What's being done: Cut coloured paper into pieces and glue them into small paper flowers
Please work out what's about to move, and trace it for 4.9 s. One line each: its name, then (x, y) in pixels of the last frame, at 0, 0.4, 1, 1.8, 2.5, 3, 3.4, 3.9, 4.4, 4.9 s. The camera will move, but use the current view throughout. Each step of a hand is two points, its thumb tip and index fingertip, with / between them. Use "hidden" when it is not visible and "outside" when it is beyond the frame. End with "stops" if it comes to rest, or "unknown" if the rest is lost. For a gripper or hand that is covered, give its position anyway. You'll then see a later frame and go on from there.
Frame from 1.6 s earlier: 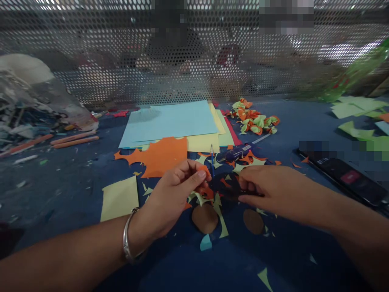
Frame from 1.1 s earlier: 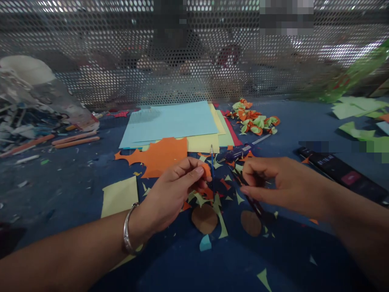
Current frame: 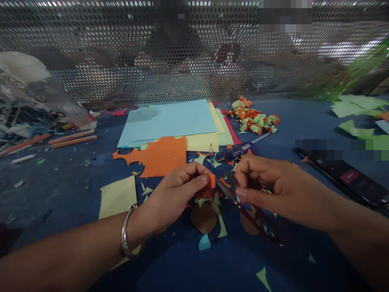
small orange paper cutout: (210, 182) (210, 185) (216, 190) (205, 175) (205, 172) (209, 175) (213, 178) (215, 181) (201, 167) (203, 170)
small light blue paper cutout: (204, 242) (204, 242) (204, 242) (204, 242) (204, 242) (204, 242) (204, 242) (204, 242) (204, 242) (203, 252)
dark-handled scissors: (248, 211) (248, 214) (253, 226) (260, 205) hidden hidden hidden hidden (241, 200) (241, 200)
left hand: (211, 175)/(209, 184) (211, 177)/(209, 187) (216, 183)/(215, 195) (212, 177)/(210, 172) (208, 171)/(206, 171) (212, 175)/(209, 178) (215, 178)/(208, 180) (216, 182)/(211, 183) (205, 170)/(199, 164) (207, 174)/(201, 167)
right hand: (237, 192)/(247, 193) (235, 192)/(246, 192) (237, 212)/(248, 203) (242, 192)/(250, 186) (228, 197)/(226, 201) (224, 186)/(220, 187) (224, 184)/(223, 183) (223, 184)/(224, 192) (208, 244)/(209, 238) (209, 257)/(210, 251)

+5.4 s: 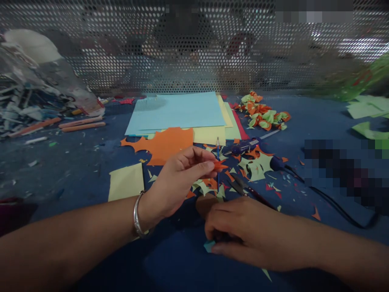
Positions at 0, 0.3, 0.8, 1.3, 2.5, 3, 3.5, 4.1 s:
small orange paper cutout: (218, 166) (217, 166) (214, 172) (221, 177) (223, 171) (218, 175) (215, 174) (222, 168)
small light blue paper cutout: (209, 246) (208, 245) (223, 187) hidden (224, 175) (223, 177) stops
left hand: (216, 161)/(214, 161) (217, 163)/(212, 160) (214, 170)/(211, 162) (221, 182)/(219, 169) (228, 178)/(214, 166) (218, 178)/(208, 165) (217, 178)/(210, 165) (217, 179)/(221, 176)
right hand: (217, 250)/(213, 246) (218, 247)/(214, 249) (232, 184)/(231, 188) (230, 180)/(229, 183) (231, 174)/(230, 177) (230, 179)/(226, 180) (232, 179)/(229, 183) (243, 161)/(242, 167)

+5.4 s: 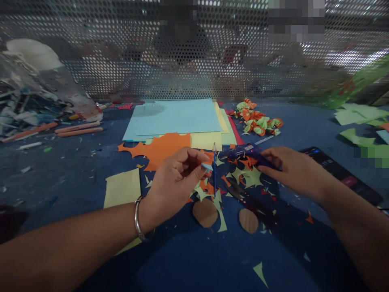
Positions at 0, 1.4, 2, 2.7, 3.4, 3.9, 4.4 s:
blue hot glue gun: (249, 152) (258, 141) (260, 140) (260, 140) (261, 139) (259, 140) (254, 149)
left hand: (205, 167)/(207, 164) (205, 170)/(206, 164) (206, 171)/(207, 165) (206, 169)/(207, 164) (206, 168)/(203, 154) (207, 167)/(203, 164) (209, 166)/(200, 163)
right hand: (258, 165)/(262, 159) (261, 163)/(269, 146) (267, 163)/(268, 148) (268, 163)/(273, 149) (268, 161)/(275, 149) (266, 158)/(270, 150) (258, 158)/(263, 156)

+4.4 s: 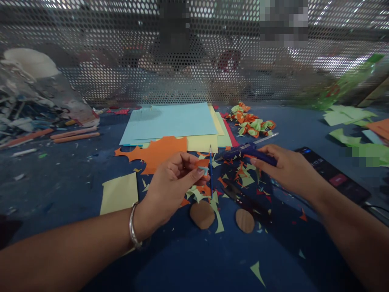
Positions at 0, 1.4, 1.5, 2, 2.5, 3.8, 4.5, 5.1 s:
small orange paper cutout: (202, 165) (213, 184) (213, 186) (216, 190) (218, 189) (221, 185) (218, 179) (217, 184)
small light blue paper cutout: (204, 170) (215, 185) (216, 186) (219, 191) hidden hidden hidden hidden
left hand: (205, 168)/(196, 165) (218, 188)/(211, 182) (218, 189)/(211, 183) (216, 196)/(217, 185) (214, 189)/(213, 190) (221, 188)/(213, 195) (217, 174)/(213, 179) (215, 173)/(209, 168)
right hand: (252, 159)/(258, 157) (223, 192)/(219, 189) (224, 190)/(221, 192) (227, 186)/(226, 192) (226, 191)/(221, 192) (229, 185)/(231, 194) (227, 183)/(226, 186) (221, 193)/(222, 188)

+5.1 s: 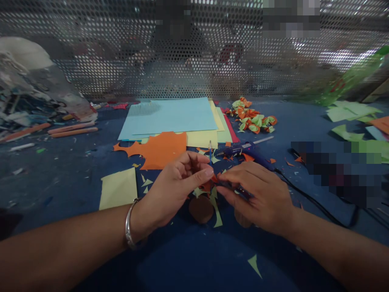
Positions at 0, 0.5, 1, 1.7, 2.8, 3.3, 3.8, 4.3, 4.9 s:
small orange paper cutout: (216, 179) (219, 179) (216, 185) (216, 187) (215, 178) (210, 173) stops
left hand: (214, 169)/(208, 164) (219, 178)/(211, 166) (218, 191)/(216, 164) (215, 197)/(222, 189) (207, 173)/(206, 186) (204, 169)/(201, 180) stops
right hand: (220, 189)/(221, 184) (224, 186)/(221, 186) (224, 187)/(221, 190) (229, 181)/(229, 190) (244, 161)/(255, 153) (253, 156)/(262, 149) (256, 156)/(264, 153) (253, 158)/(264, 159) (254, 158)/(265, 162)

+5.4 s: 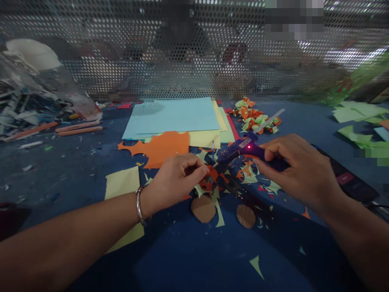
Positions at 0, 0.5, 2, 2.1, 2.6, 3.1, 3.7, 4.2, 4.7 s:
small orange paper cutout: (211, 174) (210, 173) (219, 175) (220, 176) (230, 177) (222, 192) (222, 195) (223, 211) (228, 212)
small light blue paper cutout: hidden hidden (217, 175) (218, 176) (230, 174) hidden hidden hidden hidden
left hand: (206, 168)/(204, 179) (206, 168)/(203, 179) (209, 172)/(206, 172) (211, 173)/(207, 174) (227, 182)/(223, 185) (228, 202)/(212, 194) (231, 208)/(208, 199) (198, 189)/(199, 181) (210, 209)/(205, 199)
right hand: (258, 159)/(272, 164) (257, 158)/(270, 163) (227, 187)/(231, 185) (226, 187)/(230, 188) (236, 182)/(237, 188) (231, 197)/(231, 201) (228, 199)/(231, 202) (229, 214)/(239, 223) (232, 212)/(248, 218)

